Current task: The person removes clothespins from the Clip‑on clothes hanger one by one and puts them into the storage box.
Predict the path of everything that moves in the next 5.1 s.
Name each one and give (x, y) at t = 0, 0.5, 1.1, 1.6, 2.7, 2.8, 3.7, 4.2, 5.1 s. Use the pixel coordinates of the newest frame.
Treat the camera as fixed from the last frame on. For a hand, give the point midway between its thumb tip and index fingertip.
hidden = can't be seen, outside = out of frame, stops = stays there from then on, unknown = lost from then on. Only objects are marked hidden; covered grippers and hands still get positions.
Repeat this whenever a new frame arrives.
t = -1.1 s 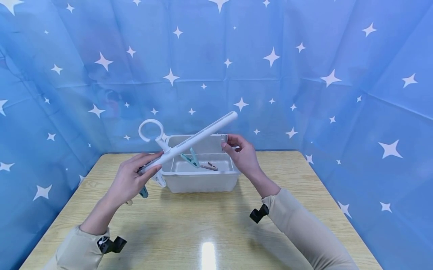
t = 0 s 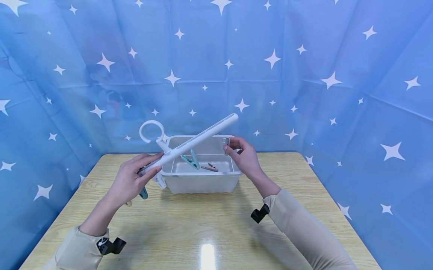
pale yellow clothespin: (129, 204) (128, 204) (128, 204) (129, 203) (130, 201) (130, 201) (134, 200) (136, 199) (137, 198)
right hand: (230, 143) (230, 145) (231, 146) (231, 146) (224, 145) (224, 145) (220, 148) (220, 149) (217, 151)

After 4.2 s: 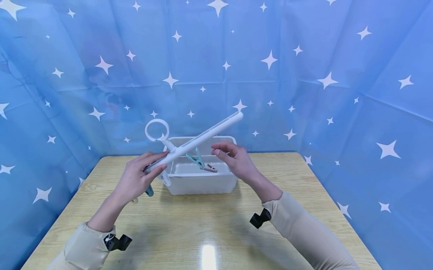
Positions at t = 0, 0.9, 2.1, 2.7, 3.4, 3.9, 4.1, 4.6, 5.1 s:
white clip-on clothes hanger: (176, 154) (178, 154) (180, 153) (180, 154) (181, 154) (183, 153) (183, 153) (185, 154) (187, 153)
mint green clothespin: (198, 160) (199, 160) (201, 160) (202, 160) (204, 160) (204, 161) (205, 161) (207, 163) (209, 163)
pale yellow clothespin: (135, 200) (137, 200) (138, 199) (138, 200) (139, 200) (141, 200) (141, 200) (142, 200) (144, 199)
left hand: (172, 160) (174, 160) (176, 159) (177, 160) (178, 160) (179, 161) (180, 161) (182, 161) (183, 160)
right hand: (219, 150) (215, 151) (213, 153) (211, 155) stops

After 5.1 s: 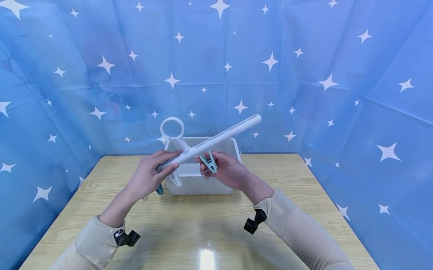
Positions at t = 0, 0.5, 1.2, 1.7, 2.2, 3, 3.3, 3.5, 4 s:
mint green clothespin: (210, 163) (213, 160) (214, 158) (218, 153) (218, 151) stops
right hand: (209, 156) (213, 156) (214, 152) (215, 152) (215, 151) stops

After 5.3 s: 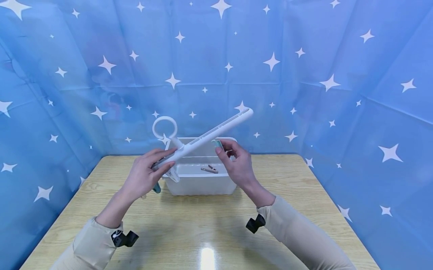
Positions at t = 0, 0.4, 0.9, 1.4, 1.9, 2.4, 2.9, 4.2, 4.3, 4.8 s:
mint green clothespin: (218, 145) (220, 144) (221, 143) (221, 144) (221, 145) (220, 145) (220, 147) hidden hidden (220, 169)

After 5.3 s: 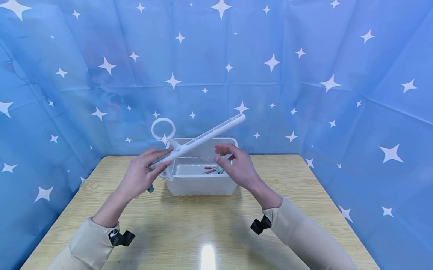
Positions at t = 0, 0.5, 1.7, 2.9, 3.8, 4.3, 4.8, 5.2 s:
white clip-on clothes hanger: (179, 151) (178, 151) (180, 155) (185, 164) (187, 172) (190, 172) (192, 170) (196, 167)
left hand: (176, 157) (175, 157) (177, 160) (181, 168) (182, 173) (184, 173) (184, 171) (181, 165)
right hand: (220, 152) (220, 151) (227, 146) (221, 155) (218, 170) (221, 170) (222, 169) (225, 168)

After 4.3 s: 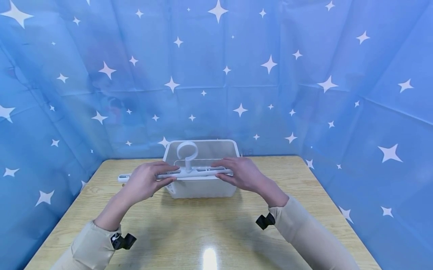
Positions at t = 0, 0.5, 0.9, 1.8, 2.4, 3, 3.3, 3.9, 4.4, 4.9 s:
white clip-on clothes hanger: (189, 173) (191, 172) (194, 168) (201, 154) (203, 148) (205, 148) (205, 150) (205, 152) stops
pale yellow clothespin: hidden hidden hidden (141, 151) (141, 140) (139, 137) (137, 141) (134, 146) stops
left hand: (182, 175) (183, 172) (180, 167) (181, 170) (172, 165) (152, 154) (143, 146) (139, 142) stops
right hand: (219, 172) (220, 171) (224, 169) (229, 162) (232, 159) (232, 159) (232, 161) (232, 164) stops

